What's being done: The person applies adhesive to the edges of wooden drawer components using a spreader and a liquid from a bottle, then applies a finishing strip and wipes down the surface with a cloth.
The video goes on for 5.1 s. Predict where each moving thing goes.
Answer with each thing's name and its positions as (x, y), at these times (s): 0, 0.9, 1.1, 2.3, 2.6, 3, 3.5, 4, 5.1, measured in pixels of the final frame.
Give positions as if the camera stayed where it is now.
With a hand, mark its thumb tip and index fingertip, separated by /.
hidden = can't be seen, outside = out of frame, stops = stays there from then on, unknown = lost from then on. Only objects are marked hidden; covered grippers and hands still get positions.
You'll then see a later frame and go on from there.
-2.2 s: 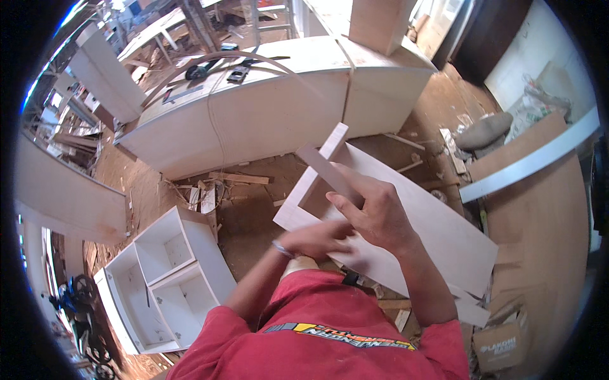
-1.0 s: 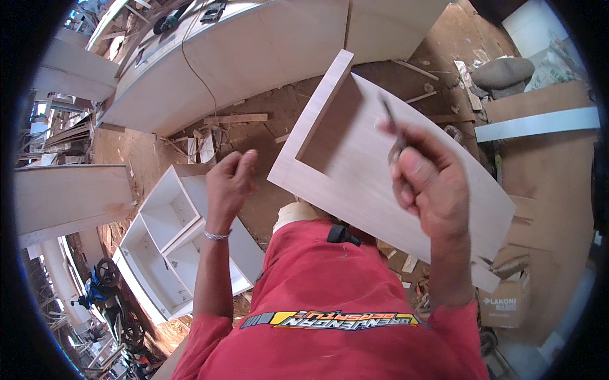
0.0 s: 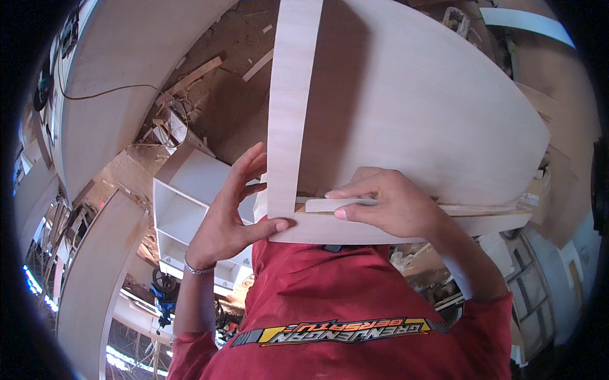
long wood-grain edge strip: (447, 209) (435, 203) (435, 203) (434, 206) (362, 210) (366, 209) (369, 211) (432, 212) (422, 210)
left hand: (290, 226)/(262, 146) (297, 231)/(245, 141) (295, 228)/(245, 139) (313, 202)/(338, 170) (306, 215)/(327, 188) (315, 216)/(315, 207) (352, 222)/(343, 208) (414, 215)/(407, 208) (397, 241)/(411, 203)
right hand: (341, 214)/(336, 199) (332, 218)/(328, 204) (335, 218)/(331, 204) (332, 219)/(325, 206) (370, 223)/(364, 206) (379, 222)/(375, 208) (378, 222)/(374, 207) (444, 220)/(436, 208) (426, 239)/(434, 214)

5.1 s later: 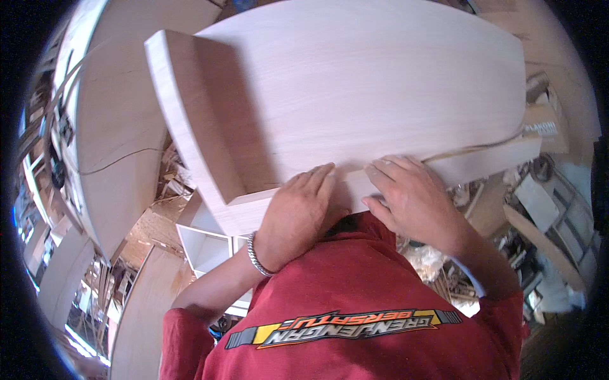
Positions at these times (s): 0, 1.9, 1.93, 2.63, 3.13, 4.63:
long wood-grain edge strip: (354, 171) (457, 156) (459, 155) (469, 155) (472, 155) (512, 140)
left hand: (339, 211)/(336, 168) (434, 169)/(422, 160) (436, 169)/(423, 159) (455, 166)/(449, 157) (462, 163)/(452, 156) (489, 161)/(484, 148)
right hand: (371, 200)/(372, 171) (488, 149)/(481, 145) (488, 149)/(481, 145) (491, 154)/(480, 149) (491, 155)/(482, 149) (538, 140)/(532, 133)

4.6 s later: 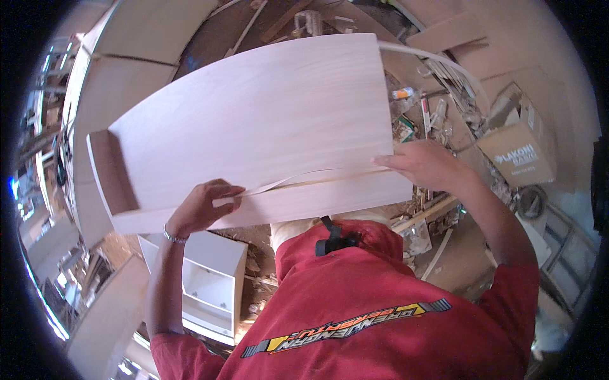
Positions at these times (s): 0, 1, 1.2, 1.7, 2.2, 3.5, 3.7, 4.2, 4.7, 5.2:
long wood-grain edge strip: (295, 178) (328, 178) (335, 176) (348, 171) (298, 181) (234, 167) (243, 179) (248, 183) (228, 167) (213, 165)
left hand: (237, 206)/(241, 192) (306, 192)/(305, 182) (321, 187)/(319, 180) (341, 179)/(340, 175) (395, 169)/(392, 172) (401, 182)/(394, 159) (389, 182)/(387, 154) (371, 179)/(369, 161) (331, 238)/(292, 226) (308, 262)/(289, 260)
right hand: (399, 166)/(383, 158) (402, 171)/(397, 166) (403, 173)/(396, 168) (406, 174)/(398, 168) (417, 172)/(411, 169) (418, 159)/(414, 155) (409, 166)/(404, 160) (395, 171)/(395, 157) (390, 169)/(381, 158) (385, 169)/(374, 148)

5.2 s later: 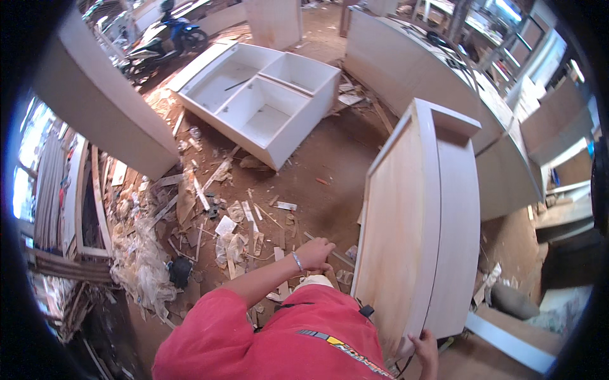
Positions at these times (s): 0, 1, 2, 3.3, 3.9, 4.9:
long wood-grain edge strip: (440, 228) (442, 227) (450, 174) hidden hidden hidden
left hand: (331, 268)/(335, 249) (368, 237)/(381, 222) (421, 128)/(447, 129) (401, 69)/(407, 68) (365, 14)/(358, 12) (366, 10)/(362, 9)
right hand: (408, 339)/(417, 332) (410, 303)/(435, 299) (425, 149)/(449, 136) (455, 69)/(461, 66) (397, 23)/(396, 19) (397, 32)/(398, 26)

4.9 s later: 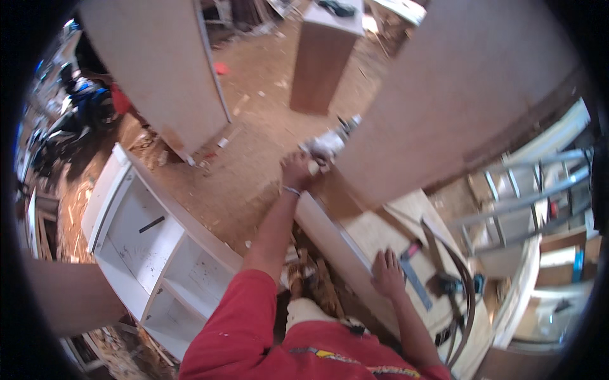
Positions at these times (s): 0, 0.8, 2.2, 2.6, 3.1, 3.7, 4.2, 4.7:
white cloth rag: (326, 145) (357, 244) outside outside outside hidden outside outside
small wooden block: (313, 168) (355, 259) outside outside outside outside hidden hidden
left hand: (321, 167)/(312, 157) (362, 259)/(346, 244) outside outside unknown
right hand: (373, 280)/(384, 251) (338, 279)/(351, 240) outside outside outside outside outside outside

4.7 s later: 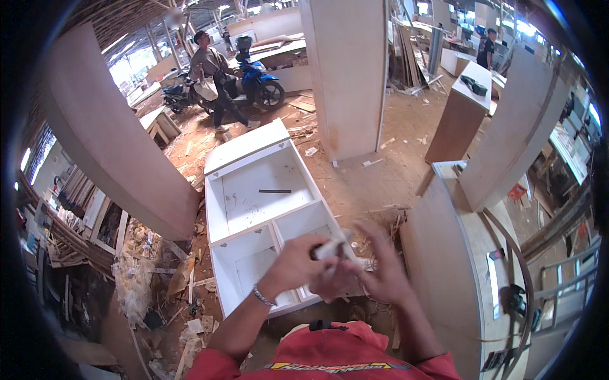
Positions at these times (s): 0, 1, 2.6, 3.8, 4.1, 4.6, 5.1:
white cloth rag: (330, 253) (277, 350) outside outside outside outside hidden
left hand: (333, 262)/(327, 246) (270, 334)/(291, 336) outside outside outside outside outside
right hand: (348, 263)/(361, 224) (289, 347)/(298, 333) outside outside outside outside unknown

